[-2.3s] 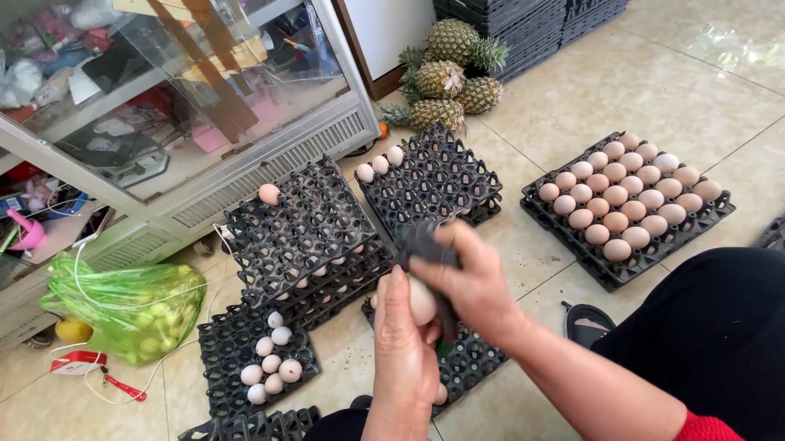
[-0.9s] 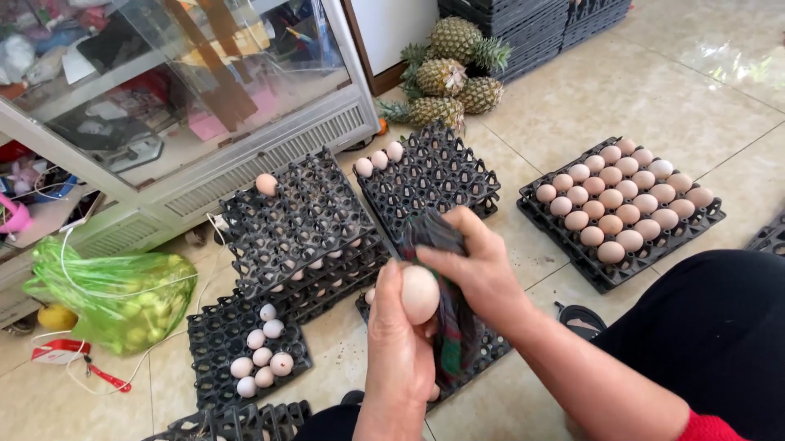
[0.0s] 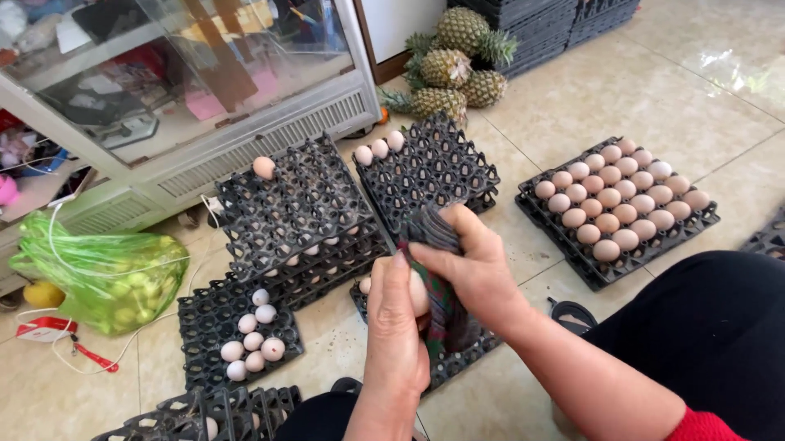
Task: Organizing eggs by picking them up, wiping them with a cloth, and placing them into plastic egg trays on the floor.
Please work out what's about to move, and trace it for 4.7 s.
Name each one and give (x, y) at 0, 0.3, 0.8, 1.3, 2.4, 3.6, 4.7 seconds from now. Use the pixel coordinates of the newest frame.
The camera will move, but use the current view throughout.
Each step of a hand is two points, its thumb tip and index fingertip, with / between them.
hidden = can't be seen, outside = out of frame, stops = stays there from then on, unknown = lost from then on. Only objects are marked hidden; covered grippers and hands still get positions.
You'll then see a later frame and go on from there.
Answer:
pale cream egg: (417, 294) (414, 290) (409, 291) (404, 292) (405, 288) (405, 292) (411, 272)
dark plaid cloth: (442, 276) (441, 280) (449, 241) (420, 261) (425, 263) (431, 275) (471, 275)
left hand: (393, 262)/(418, 270) (389, 259)/(415, 265) (389, 255)/(418, 255) (374, 259)/(405, 259) (384, 261)/(415, 256) (382, 263)/(410, 257) (388, 259)/(406, 239)
right hand: (420, 256)/(426, 233) (419, 254)/(425, 231) (420, 302)/(427, 284) (406, 277)/(411, 265) (426, 296)/(424, 265) (417, 299)/(432, 276) (477, 236)/(470, 209)

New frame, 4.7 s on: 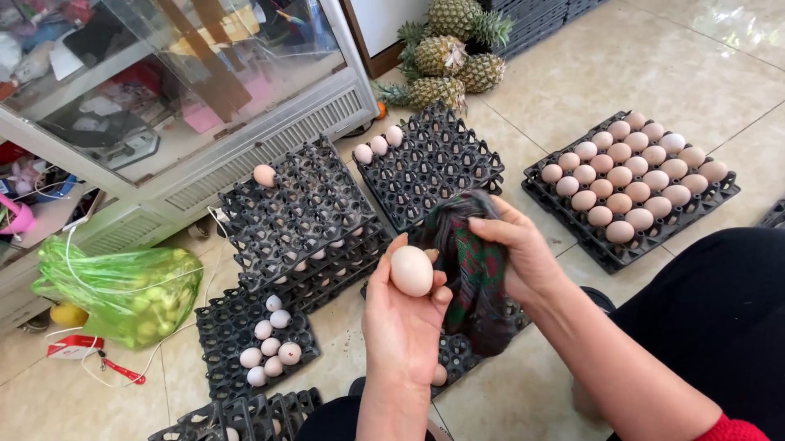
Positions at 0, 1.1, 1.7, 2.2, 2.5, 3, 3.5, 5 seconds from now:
pale cream egg: (411, 271) (410, 274) (408, 282) (407, 284) (403, 280) (400, 280) (411, 282) (387, 266)
dark plaid cloth: (472, 269) (443, 266) (432, 250) (431, 254) (439, 278) (432, 271) (475, 282) (506, 272)
left hand: (386, 259)/(405, 237) (382, 268)/(398, 262) (378, 261)/(413, 269) (384, 265)/(413, 271) (381, 261)/(414, 253) (378, 262)/(411, 252) (383, 262)/(420, 262) (370, 271)/(365, 237)
right hand: (476, 229)/(467, 202) (424, 256)/(419, 233) (422, 270)/(414, 241) (418, 274)/(417, 248) (427, 294)/(420, 235) (412, 293)/(401, 245) (465, 225)/(466, 206) (504, 238)/(497, 222)

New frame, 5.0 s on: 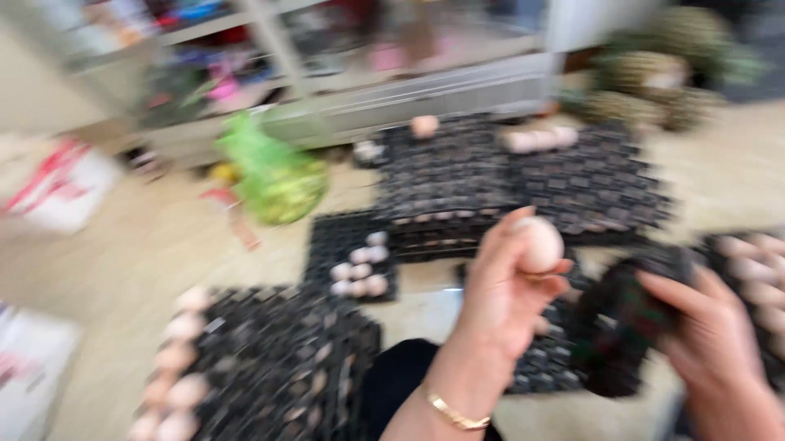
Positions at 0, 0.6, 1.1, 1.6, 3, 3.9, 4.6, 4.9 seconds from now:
pale cream egg: (537, 245) (493, 244) (705, 275) outside hidden hidden hidden hidden
dark plaid cloth: (628, 318) (523, 421) stops
black plastic egg tray: (546, 343) (546, 343) (546, 343) (546, 343) (512, 313) (516, 317) (549, 306) (563, 308)
speckled light brown egg: hidden (517, 311) (517, 311) (517, 311) (517, 311) (514, 317) (539, 316) (557, 317)
left hand: (523, 240)/(524, 210) (477, 235)/(477, 222) unknown
right hand: (654, 283)/(651, 264) (538, 375)/(535, 345) (702, 285)/(729, 253) outside (583, 333)/(603, 324) (573, 325)/(585, 315) (620, 337)/(627, 310) (647, 351)/(665, 319)

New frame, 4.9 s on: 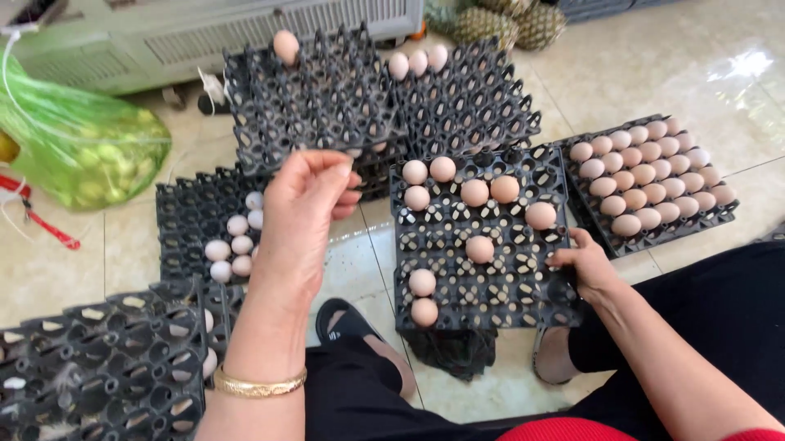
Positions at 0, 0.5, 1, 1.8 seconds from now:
black plastic egg tray: (482, 239) (539, 207) outside outside
speckled light brown egg: (480, 249) (573, 194) outside outside
left hand: (347, 171)/(346, 161) (424, 186)/(425, 167) outside outside
right hand: (550, 261)/(560, 231) (649, 229)/(647, 208) outside outside

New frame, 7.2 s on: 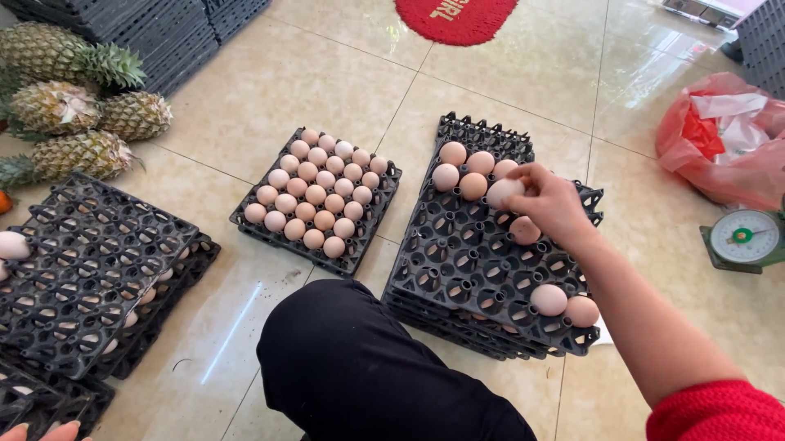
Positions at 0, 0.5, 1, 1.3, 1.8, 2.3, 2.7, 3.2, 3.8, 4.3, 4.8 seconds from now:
speckled light brown egg: (525, 229) (518, 225) (530, 229) (437, 320) outside outside outside outside outside outside outside
right hand: (502, 208)/(508, 180) (525, 217)/(524, 193) (540, 248)/(537, 208) (464, 357)/(442, 294) outside/(164, 409) outside outside outside outside outside outside

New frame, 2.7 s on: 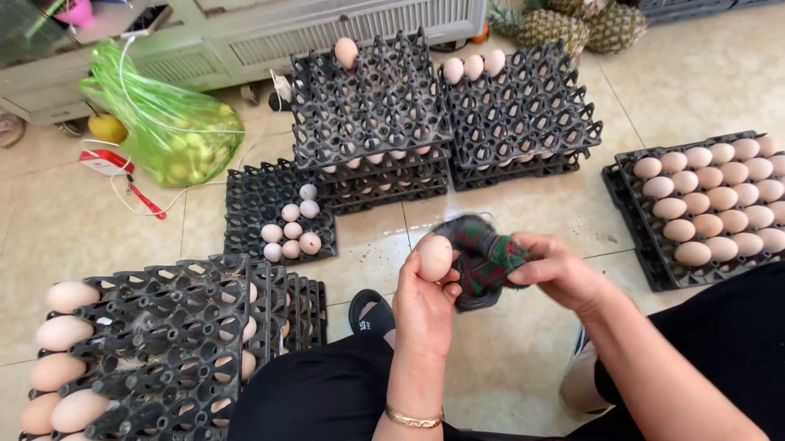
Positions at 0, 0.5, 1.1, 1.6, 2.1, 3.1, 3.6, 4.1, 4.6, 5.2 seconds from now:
dark plaid cloth: (478, 257) (467, 270) (474, 263) (463, 256) (470, 257) (475, 266) (471, 255) (459, 264) (473, 285) (474, 284)
speckled light brown egg: (433, 257) (460, 272) (460, 274) (463, 276) (466, 278) (461, 281) (460, 280) (447, 278) stops
left hand: (415, 254)/(430, 238) (436, 248)/(460, 261) (440, 251)/(460, 263) (445, 260)/(464, 264) (447, 263)/(468, 266) (439, 263)/(459, 266) (436, 262)/(453, 266) (429, 263)/(447, 266) (433, 264)/(455, 263) (435, 264)/(458, 261)
right hand: (509, 281)/(505, 264) (459, 261)/(465, 246) (459, 265)/(470, 249) (469, 270)/(477, 262) (482, 261)/(485, 253) (480, 265)/(480, 251) (475, 269)/(477, 257) (463, 288)/(470, 279) (474, 274)/(479, 265) (476, 267)/(483, 263)

